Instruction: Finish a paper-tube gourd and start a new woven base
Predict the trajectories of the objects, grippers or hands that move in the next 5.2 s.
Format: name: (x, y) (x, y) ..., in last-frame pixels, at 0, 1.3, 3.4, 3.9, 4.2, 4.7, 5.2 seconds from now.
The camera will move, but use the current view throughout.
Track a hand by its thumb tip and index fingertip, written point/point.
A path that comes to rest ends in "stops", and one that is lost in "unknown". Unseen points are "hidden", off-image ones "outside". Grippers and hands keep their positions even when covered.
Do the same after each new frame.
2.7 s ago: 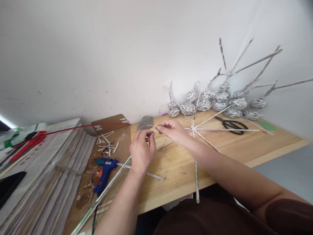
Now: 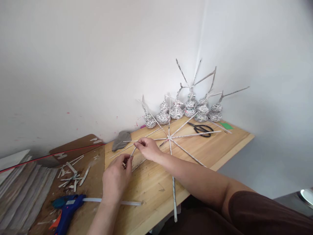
star-shaped paper-tube base: (169, 138) (169, 138) (169, 138) (169, 138) (168, 138) (161, 139) (143, 147)
long folded paper tube: (133, 151) (118, 180) hidden hidden (236, 141) hidden hidden
left hand: (131, 157)/(131, 159) (116, 195)/(115, 190) outside unknown
right hand: (134, 143)/(137, 148) (124, 153)/(130, 155) unknown

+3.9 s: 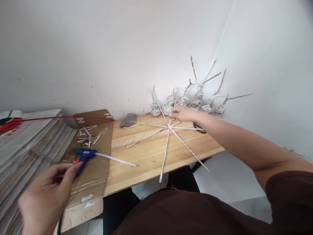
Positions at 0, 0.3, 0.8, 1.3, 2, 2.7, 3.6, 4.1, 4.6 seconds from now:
star-shaped paper-tube base: (169, 127) (168, 126) (161, 125) (146, 127) (142, 146) (143, 145) (144, 144) (145, 146) (146, 145)
long folded paper tube: hidden (226, 138) hidden hidden hidden (199, 139) (195, 138) (201, 136) (173, 118)
right hand: (169, 114)/(172, 116) (163, 127)/(164, 127) (155, 124)/(158, 124) (142, 123)/(145, 121) (148, 140)/(149, 138) (149, 142)/(146, 142) (145, 127)/(142, 124) (158, 129)/(159, 129) (153, 110)/(152, 108)

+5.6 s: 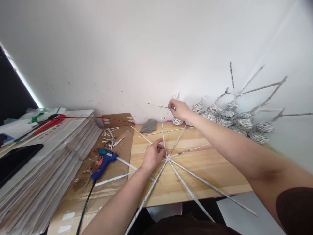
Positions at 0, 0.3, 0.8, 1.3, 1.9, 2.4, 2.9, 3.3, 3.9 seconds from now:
star-shaped paper-tube base: (168, 158) (168, 157) (168, 157) (168, 158) (170, 159) (170, 159) (170, 154) (165, 140) (167, 134)
long folded paper tube: (210, 116) (214, 129) (217, 141) (219, 139) (218, 141) (220, 142) (221, 142) (224, 137) (237, 139)
left hand: (165, 149)/(164, 140) (164, 149)/(163, 141) (168, 159)/(159, 145) (168, 159)/(161, 147) (169, 161)/(164, 152) (169, 161)/(164, 153) (168, 162)/(165, 155) (155, 162)/(161, 153) (175, 139)/(167, 134)
right hand: (172, 110)/(168, 108) (174, 127)/(171, 126) (180, 145)/(175, 145) (184, 147)/(179, 146) (178, 150)/(174, 152) (174, 151)/(171, 153) (173, 147)/(171, 148) (173, 133)/(168, 134) (175, 131)/(166, 130)

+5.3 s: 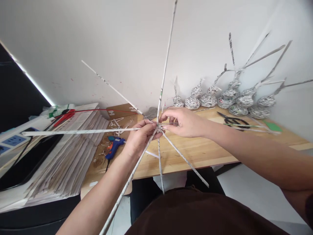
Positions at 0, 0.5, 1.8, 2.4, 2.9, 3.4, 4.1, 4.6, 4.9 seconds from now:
star-shaped paper-tube base: (158, 127) (161, 127) (158, 128) (159, 128) (157, 128) (155, 131) (157, 131) stops
long folded paper tube: (227, 125) (231, 129) (213, 122) (213, 122) (214, 125) (215, 127) (214, 116) (216, 117) (212, 128)
left hand: (158, 124)/(154, 125) (160, 123)/(155, 126) (158, 125)/(153, 127) (158, 126)/(154, 126) (157, 124)/(154, 126) (157, 126)/(152, 129) (160, 128)/(157, 131) stops
right hand: (165, 126)/(161, 124) (160, 121)/(164, 123) (159, 123)/(161, 126) (163, 125)/(160, 126) (161, 125)/(159, 125) (161, 128)/(160, 124) (170, 127)/(165, 127) (169, 128)/(167, 130) (169, 133)/(168, 133)

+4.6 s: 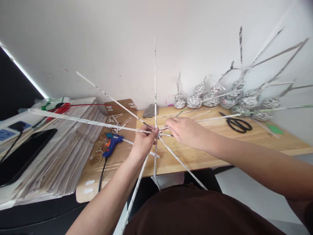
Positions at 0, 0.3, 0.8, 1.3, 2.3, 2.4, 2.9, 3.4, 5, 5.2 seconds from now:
star-shaped paper-tube base: (157, 133) (158, 133) (157, 133) (156, 132) (157, 122) (157, 118) (161, 111) (164, 116) (164, 120) (165, 120)
long folded paper tube: (223, 117) (217, 129) (228, 131) (223, 132) (231, 130) (236, 127) (240, 122) (243, 117) (232, 118) (234, 119)
left hand: (161, 128)/(156, 130) (162, 128)/(157, 130) (160, 130)/(157, 129) (160, 131)/(157, 128) (161, 122)/(157, 119) (161, 117)/(156, 115) (163, 108)/(156, 107) (162, 115)/(159, 115) (160, 119)/(160, 119) (160, 119)/(160, 119)
right hand: (171, 128)/(169, 129) (171, 133)/(169, 133) (166, 132)/(171, 134) (166, 129)/(163, 133) (162, 123)/(162, 124) (163, 119)/(164, 118) (164, 109)/(164, 108) (165, 117)/(166, 116) (168, 119)/(166, 120) (168, 119)/(167, 121)

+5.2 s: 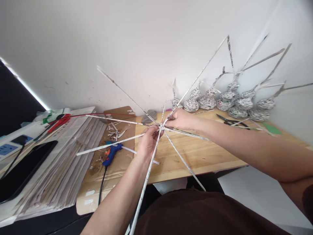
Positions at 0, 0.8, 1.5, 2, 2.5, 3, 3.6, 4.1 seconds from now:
star-shaped paper-tube base: (161, 127) (161, 130) (160, 130) (161, 132) (162, 133) stops
long folded paper tube: (227, 123) (225, 122) (222, 120) (224, 122) (222, 121) (215, 117) (211, 125) (213, 115)
left hand: (157, 126)/(157, 126) (162, 127)/(156, 129) (159, 127)/(154, 129) (163, 128)/(157, 127) (164, 130)/(159, 132) (164, 130)/(160, 135) (163, 129)/(159, 132) (164, 130)/(161, 131)
right hand: (164, 126)/(164, 128) (163, 131)/(164, 133) (163, 128)/(164, 128) (163, 131)/(163, 132) (163, 132)/(163, 131) (166, 131)/(160, 130) (169, 123)/(169, 121) (186, 91)/(185, 100)

